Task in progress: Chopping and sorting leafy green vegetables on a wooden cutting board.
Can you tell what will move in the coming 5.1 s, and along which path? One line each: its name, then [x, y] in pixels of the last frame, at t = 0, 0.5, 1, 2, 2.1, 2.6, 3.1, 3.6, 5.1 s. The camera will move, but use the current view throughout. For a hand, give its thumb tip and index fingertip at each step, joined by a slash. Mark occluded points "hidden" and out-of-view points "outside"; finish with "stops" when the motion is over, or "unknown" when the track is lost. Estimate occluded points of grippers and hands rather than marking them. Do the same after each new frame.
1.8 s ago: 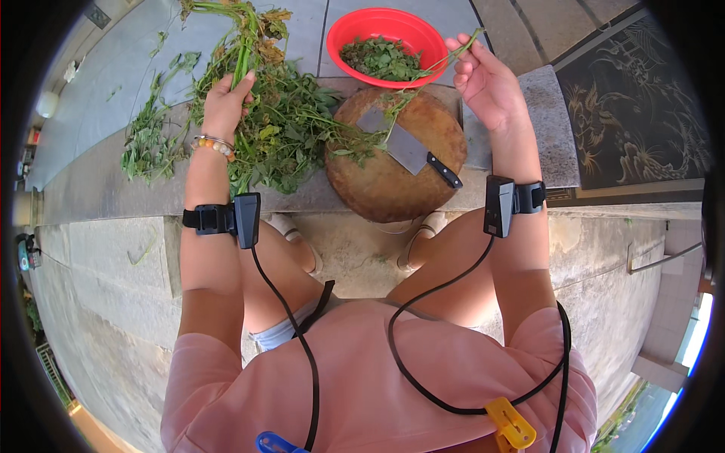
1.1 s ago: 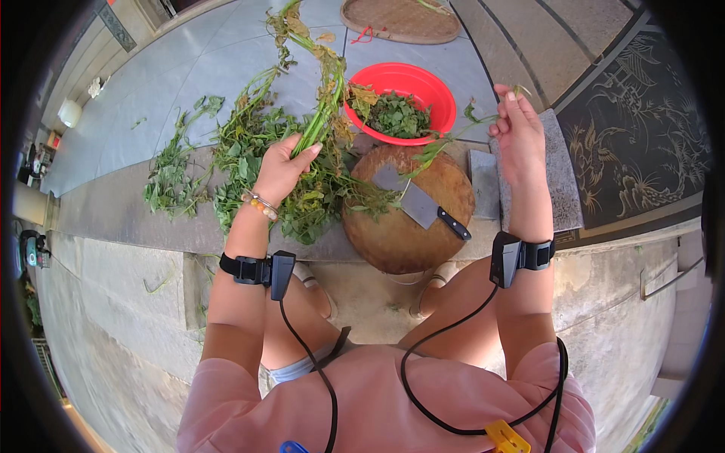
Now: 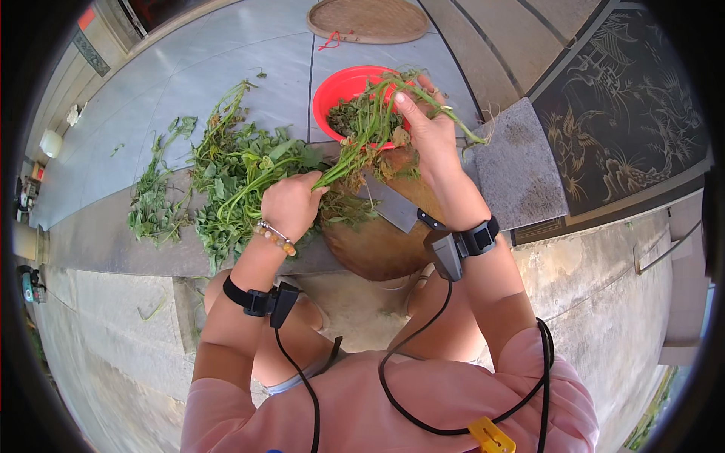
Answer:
bunch of long leafy green vines: [340, 168] [312, 158] [299, 153] [337, 163] [338, 164] [332, 172] [309, 163] [275, 145] [305, 160]
left hand: [323, 188]/[317, 177] [295, 178]/[288, 166] [289, 174]/[284, 165] [319, 186]/[317, 169] [319, 188]/[317, 171] [318, 191]/[314, 183] [303, 182]/[295, 177] [276, 159]/[281, 165] [302, 173]/[300, 184]
right hand: [401, 93]/[404, 88] [410, 112]/[413, 109] [401, 194]/[427, 190] [406, 105]/[408, 98] [411, 101]/[404, 100] [409, 103]/[409, 104] [413, 106]/[419, 99] [379, 129]/[378, 138] [364, 154]/[372, 154]

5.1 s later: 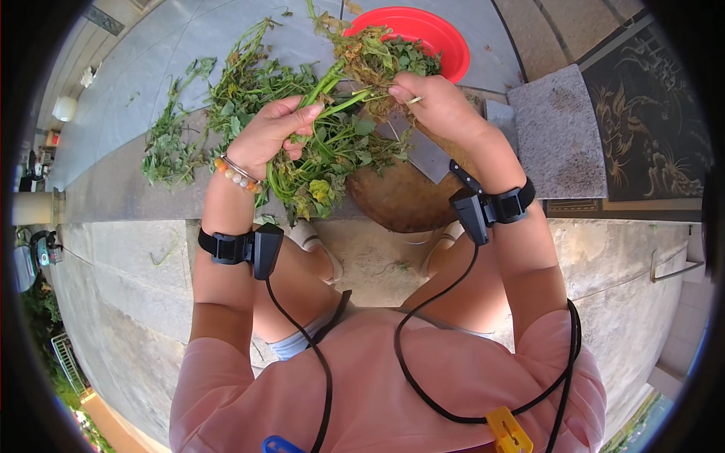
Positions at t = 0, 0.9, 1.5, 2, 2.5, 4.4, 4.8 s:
bunch of long leafy green vines: [324, 93] [288, 88] [328, 103] [352, 108] [341, 104] [344, 97] [359, 100]
left hand: [319, 106]/[317, 118] [280, 94]/[301, 86] [342, 135]/[349, 95] [362, 150]/[355, 96] [339, 135]/[339, 114] [356, 131]/[354, 90] [358, 130]/[353, 86]
right hand: [394, 90]/[403, 92] [435, 65]/[434, 74] [351, 107]/[347, 122] [347, 114]/[355, 119] [354, 96]/[358, 111] [368, 99]/[364, 109] [342, 111]/[344, 109]

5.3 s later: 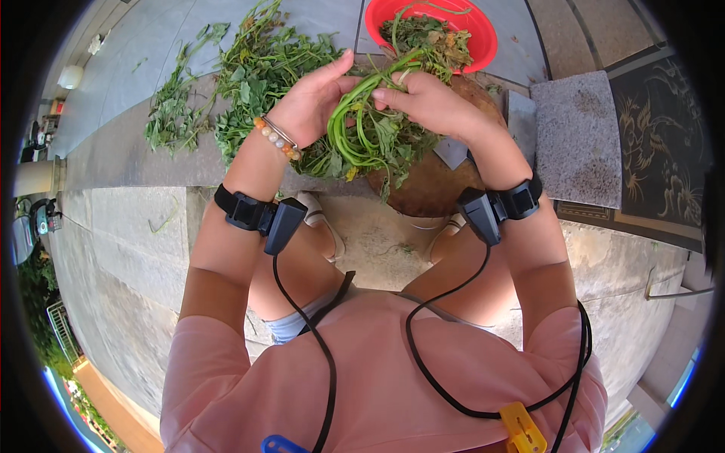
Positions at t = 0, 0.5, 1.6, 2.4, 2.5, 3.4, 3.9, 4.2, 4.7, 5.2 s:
bunch of long leafy green vines: [362, 95] [370, 100] [342, 64] [356, 90] [355, 89] [355, 87] [347, 89] [348, 92] [354, 86] [343, 88]
left hand: [360, 69]/[379, 89] [365, 106]/[366, 117] [334, 54]/[364, 60] [349, 94]/[367, 66] [349, 95]/[368, 66] [368, 96]/[370, 62] [361, 86]/[360, 54] [364, 68]/[370, 52] [380, 88]/[378, 56] [336, 101]/[342, 69]
right hand: [374, 94]/[379, 106] [385, 102]/[404, 121] [374, 59]/[377, 81] [376, 89]/[387, 96] [375, 85]/[387, 92] [381, 85]/[380, 86] [377, 95]/[374, 92] [354, 125]/[355, 103] [352, 116]/[354, 115] [350, 103]/[353, 99]

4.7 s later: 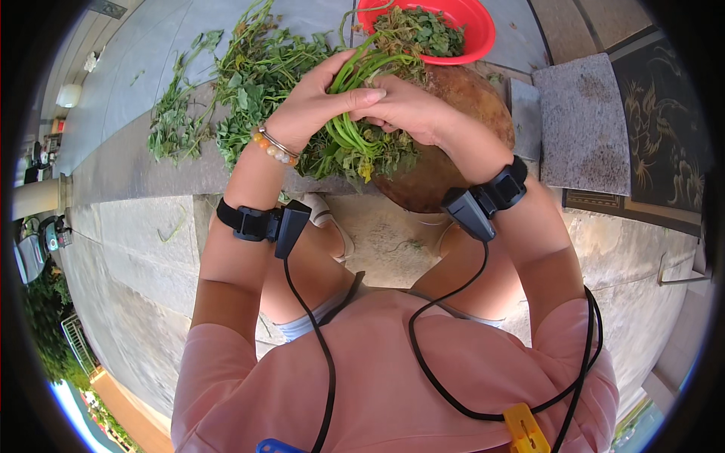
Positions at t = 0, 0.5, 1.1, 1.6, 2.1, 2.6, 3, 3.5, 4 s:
bunch of long leafy green vines: [349, 86] [339, 88] [348, 91] [340, 90] [255, 83] [201, 81] [221, 74] [229, 71] [241, 76]
wilted yellow-green leafy sprig: hidden hidden hidden [410, 115] [496, 73] [499, 114] [459, 148] stops
left hand: [375, 87]/[371, 53] [333, 102]/[337, 68] [343, 110]/[352, 98] [344, 105]/[354, 94] [243, 95]/[261, 77] [182, 86]/[201, 47] [196, 73]/[215, 45] [209, 68]/[231, 37] [227, 69]/[250, 39]
right hand: [348, 117]/[352, 115] [347, 103]/[351, 98] [377, 96]/[373, 89] [401, 79]/[398, 71] [505, 51]/[504, 51] [487, 79]/[483, 89] [444, 110]/[437, 125] [456, 113]/[465, 113] [470, 102]/[485, 98]

